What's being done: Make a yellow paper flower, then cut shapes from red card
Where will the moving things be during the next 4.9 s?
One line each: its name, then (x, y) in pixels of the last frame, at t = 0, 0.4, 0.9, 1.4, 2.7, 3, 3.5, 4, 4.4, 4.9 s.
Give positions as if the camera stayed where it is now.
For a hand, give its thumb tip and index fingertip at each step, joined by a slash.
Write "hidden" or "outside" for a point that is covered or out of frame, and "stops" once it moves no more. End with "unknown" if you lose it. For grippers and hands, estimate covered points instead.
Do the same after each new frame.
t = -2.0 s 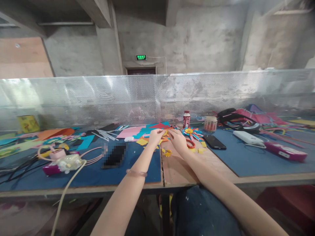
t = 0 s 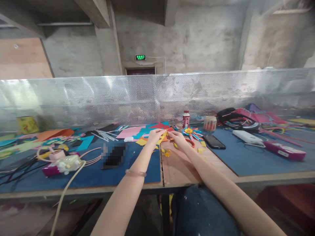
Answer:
left hand: (166, 130)/(166, 131) (166, 131)/(166, 131) (167, 131)/(167, 132) (167, 131)/(166, 133) (168, 136)/(168, 137) (167, 135)/(166, 135) (165, 135)/(165, 136) (165, 134)/(163, 136) (165, 135)/(165, 136) (169, 137)/(168, 138)
right hand: (169, 132)/(167, 135) (168, 133)/(167, 135) (168, 132)/(167, 135) (168, 133)/(167, 136) (169, 132)/(168, 135) (167, 136)/(165, 136) (167, 138)/(164, 138) (167, 137)/(166, 137) (169, 135)/(165, 136) (169, 133)/(169, 134)

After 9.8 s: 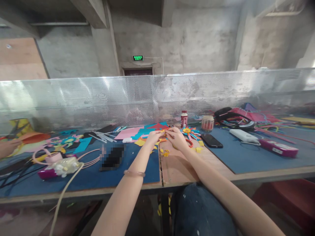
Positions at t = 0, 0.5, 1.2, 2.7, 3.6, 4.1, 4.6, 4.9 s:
left hand: (166, 132)/(166, 134) (166, 132)/(167, 133) (167, 134)/(165, 134) (168, 135)/(166, 134) (168, 138)/(166, 134) (166, 134)/(165, 132) stops
right hand: (168, 135)/(164, 132) (170, 132)/(166, 130) (168, 133)/(167, 134) (168, 133)/(168, 134) (169, 135)/(169, 139) (168, 134)/(166, 134) stops

